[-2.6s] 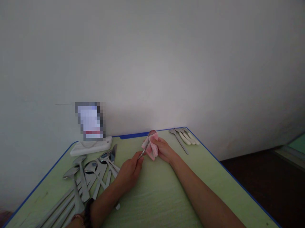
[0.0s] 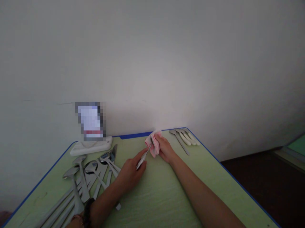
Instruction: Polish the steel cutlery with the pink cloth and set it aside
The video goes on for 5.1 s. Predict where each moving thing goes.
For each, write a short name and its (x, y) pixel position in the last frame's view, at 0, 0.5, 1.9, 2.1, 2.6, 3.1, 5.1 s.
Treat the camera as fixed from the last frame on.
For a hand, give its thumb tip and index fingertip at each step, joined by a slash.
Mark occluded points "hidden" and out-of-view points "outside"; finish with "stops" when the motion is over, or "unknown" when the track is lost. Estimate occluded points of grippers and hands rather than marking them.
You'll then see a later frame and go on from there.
left hand: (145, 162)/(147, 149) (145, 163)/(148, 149) (146, 168)/(150, 150) (145, 168)/(149, 150) (145, 167)/(149, 149) (145, 168)/(149, 150) (148, 163)/(149, 157)
right hand: (154, 134)/(152, 138) (153, 135)/(152, 139) (152, 138)/(151, 140) (153, 141)/(151, 139) (153, 136)/(151, 138) (151, 136)/(151, 141) (156, 132)/(154, 137)

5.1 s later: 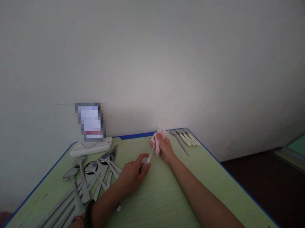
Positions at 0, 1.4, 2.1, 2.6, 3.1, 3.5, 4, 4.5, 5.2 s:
pink cloth: (157, 141) (157, 141) (158, 141) (157, 144) (154, 147) (154, 149) (153, 148) (153, 146) (155, 144)
left hand: (149, 163)/(150, 157) (148, 164)/(146, 169) (149, 163)/(147, 169) (147, 164)/(146, 170) (147, 161)/(148, 169) (146, 159)/(143, 171) (150, 163)/(145, 171) stops
right hand: (157, 132)/(155, 137) (157, 132)/(153, 138) (161, 130)/(155, 134) (157, 133)/(152, 140) (155, 139)/(150, 144) (155, 139)/(151, 143) (154, 136)/(149, 141) (152, 138)/(149, 143) (154, 134)/(150, 139)

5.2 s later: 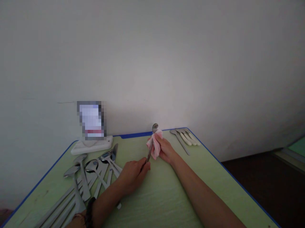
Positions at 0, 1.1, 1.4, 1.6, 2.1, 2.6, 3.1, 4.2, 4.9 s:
steel spoon: (151, 146) (150, 146) (152, 147) (154, 149) (151, 149) (151, 151) (148, 150) stops
pink cloth: (155, 144) (154, 146) (155, 144) (159, 138) (155, 142) (158, 138) (155, 142) stops
left hand: (148, 163)/(147, 170) (148, 163)/(147, 171) (149, 163)/(146, 171) (148, 164)/(145, 174) (149, 162)/(146, 172) (149, 165)/(142, 180) (146, 160)/(149, 164) (145, 155)/(149, 154) (146, 159)/(150, 157)
right hand: (155, 134)/(151, 138) (153, 136)/(150, 140) (157, 132)/(151, 136) (165, 129)/(159, 130) (156, 133)/(152, 136) (160, 131)/(158, 131) (153, 136)/(151, 138) (152, 138)/(152, 137) (153, 140)/(152, 139)

